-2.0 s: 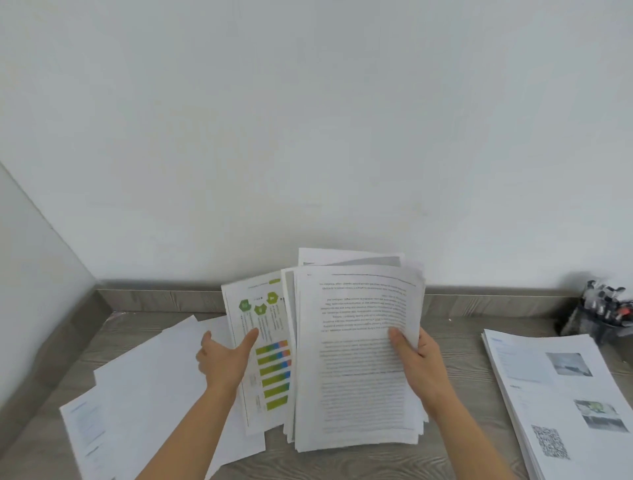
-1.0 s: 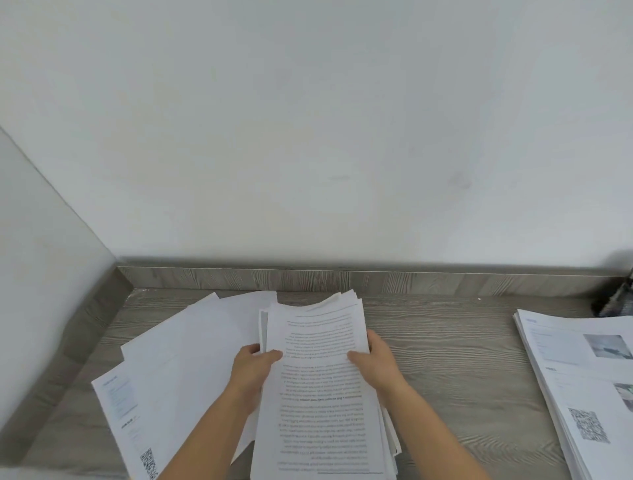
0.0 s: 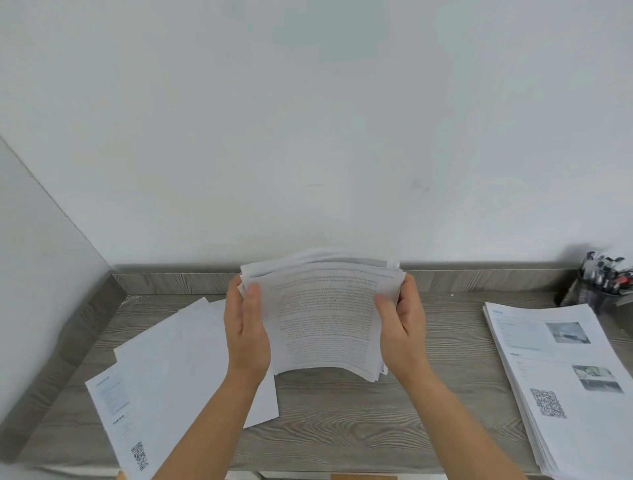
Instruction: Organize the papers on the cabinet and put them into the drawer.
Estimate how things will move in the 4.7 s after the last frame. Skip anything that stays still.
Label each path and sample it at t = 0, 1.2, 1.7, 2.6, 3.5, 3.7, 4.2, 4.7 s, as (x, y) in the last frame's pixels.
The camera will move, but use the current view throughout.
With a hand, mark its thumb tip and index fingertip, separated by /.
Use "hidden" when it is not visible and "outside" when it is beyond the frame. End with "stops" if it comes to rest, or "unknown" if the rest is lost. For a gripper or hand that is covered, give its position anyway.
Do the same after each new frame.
stack of printed text papers: (322, 317) (315, 316) (292, 367) (165, 443) (288, 323) (306, 286) (325, 311) (324, 307)
loose white sheets: (176, 381) (176, 381) (194, 386) (59, 430) hidden hidden hidden hidden
left hand: (253, 282)/(266, 274) (189, 253)/(225, 281) (181, 387)/(148, 384) (113, 440)/(95, 468) (261, 330)/(250, 306) (268, 306)/(249, 286) (282, 314)/(269, 296) (278, 313)/(262, 284)
right hand: (377, 293)/(374, 276) (354, 301)/(348, 295) (314, 337)/(312, 339) (186, 401)/(188, 355) (325, 311)/(315, 306) (348, 284)/(342, 273) (374, 297)/(372, 275) (383, 296)/(380, 272)

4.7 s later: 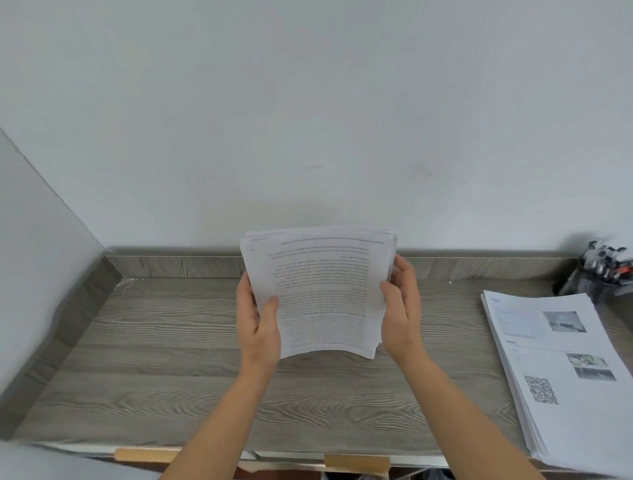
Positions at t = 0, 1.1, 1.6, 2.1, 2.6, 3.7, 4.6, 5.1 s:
stack of printed text papers: (321, 292) (399, 315) (561, 390) (586, 378) (577, 385) (529, 318) (557, 353) (592, 406)
left hand: (275, 298)/(258, 268) (343, 309)/(341, 285) (497, 374)/(496, 343) (556, 386)/(545, 374) (551, 410)/(542, 384) (484, 345)/(479, 317) (494, 343)/(485, 297) (501, 396)/(442, 367)
right hand: (381, 282)/(379, 257) (461, 320)/(452, 314) outside outside outside (601, 376)/(586, 354) (625, 355)/(608, 330) outside

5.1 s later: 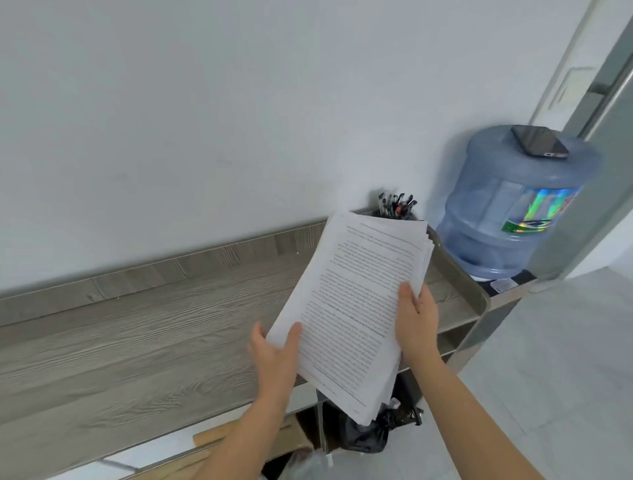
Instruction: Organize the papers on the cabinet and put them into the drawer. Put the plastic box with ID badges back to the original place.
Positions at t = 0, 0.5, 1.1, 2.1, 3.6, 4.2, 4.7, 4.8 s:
stack of printed text papers: (356, 309) (427, 422) (409, 376) (386, 362) hidden hidden hidden hidden
left hand: (299, 324)/(265, 319) (376, 425)/(364, 402) (371, 406)/(364, 402) (362, 384)/(328, 370) unknown
right hand: (404, 282)/(397, 276) (482, 440)/(481, 425) (442, 384)/(438, 380) (410, 351)/(412, 373) unknown

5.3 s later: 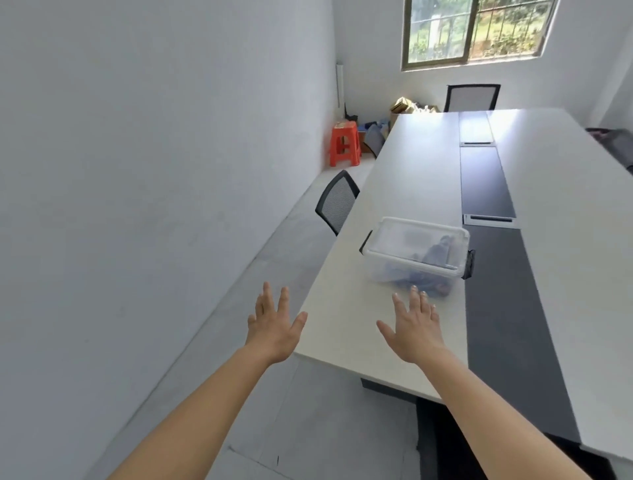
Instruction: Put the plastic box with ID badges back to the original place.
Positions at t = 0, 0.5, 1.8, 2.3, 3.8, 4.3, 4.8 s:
clear plastic box with ID badges: (415, 265) (415, 265) (415, 265) (415, 265) (393, 285) (393, 283) (407, 294)
clear plastic box lid: (416, 244) (416, 244) (447, 172) (426, 222) (395, 270) (395, 268) (406, 279)
left hand: (303, 311)/(282, 285) (351, 244)/(341, 234) (408, 177)/(392, 164) (381, 218)/(380, 217) (368, 258)/(346, 259) (370, 267)/(344, 253) (376, 256)/(368, 247)
right hand: (380, 318)/(398, 291) (444, 267)/(473, 266) (469, 195)/(491, 187) (462, 231)/(471, 219) (425, 267)/(455, 286) (415, 271)/(455, 279) (413, 291)/(468, 310)

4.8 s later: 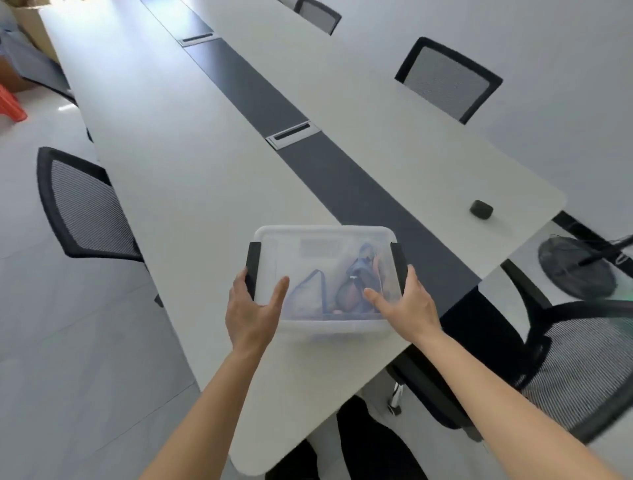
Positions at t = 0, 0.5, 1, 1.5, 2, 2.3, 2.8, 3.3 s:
clear plastic box with ID badges: (326, 282) outside outside outside outside outside outside outside
clear plastic box lid: (326, 272) outside outside outside outside outside outside outside
left hand: (286, 280)/(250, 269) outside/(597, 195) outside outside outside outside outside outside
right hand: (365, 289)/(412, 262) outside outside outside outside outside outside outside

